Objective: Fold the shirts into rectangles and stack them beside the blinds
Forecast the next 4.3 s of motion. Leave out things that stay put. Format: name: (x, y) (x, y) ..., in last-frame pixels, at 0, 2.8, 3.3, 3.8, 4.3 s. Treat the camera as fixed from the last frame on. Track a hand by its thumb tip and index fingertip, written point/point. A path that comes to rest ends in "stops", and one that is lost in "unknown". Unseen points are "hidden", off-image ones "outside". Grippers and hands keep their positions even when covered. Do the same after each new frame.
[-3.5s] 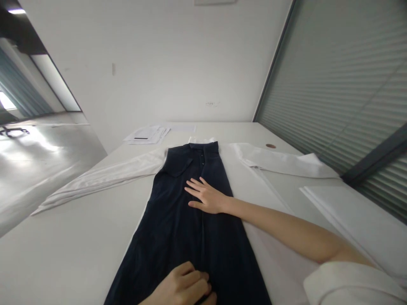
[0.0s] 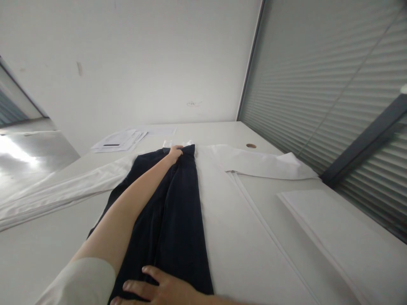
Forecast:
dark navy buttoned garment: (164, 208) (163, 209) (145, 224) (144, 230) (133, 241)
left hand: (186, 149)/(183, 149) (185, 146)/(186, 143) (133, 160)/(131, 160) (124, 180)/(118, 178) (124, 178)/(118, 177)

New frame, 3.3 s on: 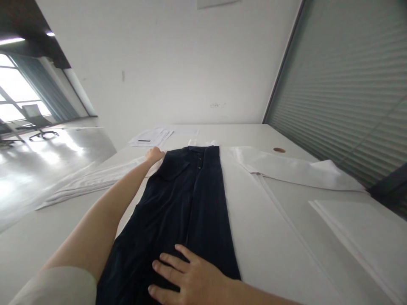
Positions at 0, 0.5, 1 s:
dark navy buttoned garment: (178, 208) (177, 213) (173, 217)
left hand: (164, 155)/(162, 155) (158, 171)/(153, 169) (158, 169)/(153, 168)
right hand: outside/(151, 290) outside/(131, 296) outside

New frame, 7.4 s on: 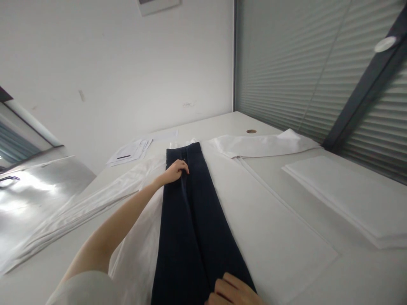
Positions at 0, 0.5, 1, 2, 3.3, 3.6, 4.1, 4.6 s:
dark navy buttoned garment: (192, 212) (192, 218) (193, 223) (188, 223) hidden (202, 203) (201, 203) (203, 206)
left hand: (177, 172)/(188, 175) (189, 174)/(193, 177) (193, 202)/(198, 196) outside/(209, 255) (204, 269)/(210, 253) (204, 270)/(212, 256) (206, 269)/(213, 256) (211, 266)/(211, 249)

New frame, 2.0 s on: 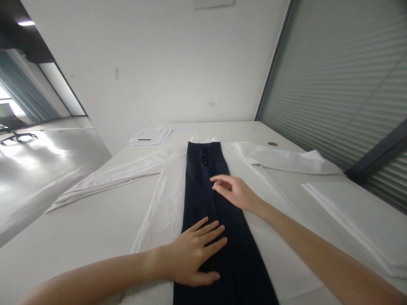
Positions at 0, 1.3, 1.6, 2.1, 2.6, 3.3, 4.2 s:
dark navy buttoned garment: (213, 210) hidden (212, 199) (212, 199) (213, 202) stops
left hand: (218, 281)/(229, 241) (220, 252)/(227, 240) stops

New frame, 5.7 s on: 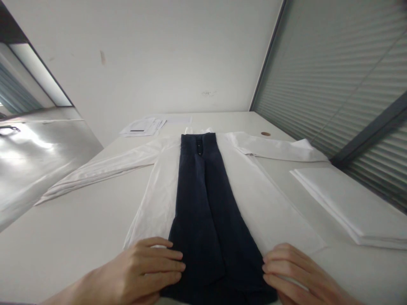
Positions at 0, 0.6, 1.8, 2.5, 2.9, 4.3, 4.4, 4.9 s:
dark navy buttoned garment: (206, 203) (205, 176) (203, 175) (203, 176) (203, 176) (205, 182) (204, 182) (200, 185)
left hand: (165, 285)/(186, 279) (191, 170)/(187, 176) (183, 197)/(175, 198) (181, 203)/(175, 192) (196, 194)/(200, 181) (199, 203)/(207, 193) (201, 201)/(207, 192) (207, 141)/(207, 138)

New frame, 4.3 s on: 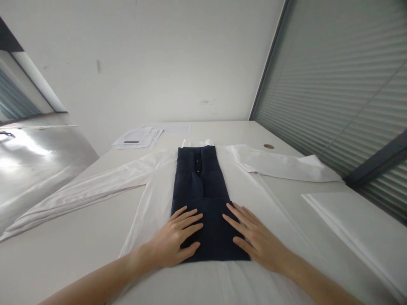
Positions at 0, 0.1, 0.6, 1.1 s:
left hand: (196, 244)/(206, 228) (198, 241)/(206, 227) (206, 158)/(206, 153) (204, 153)/(198, 146)

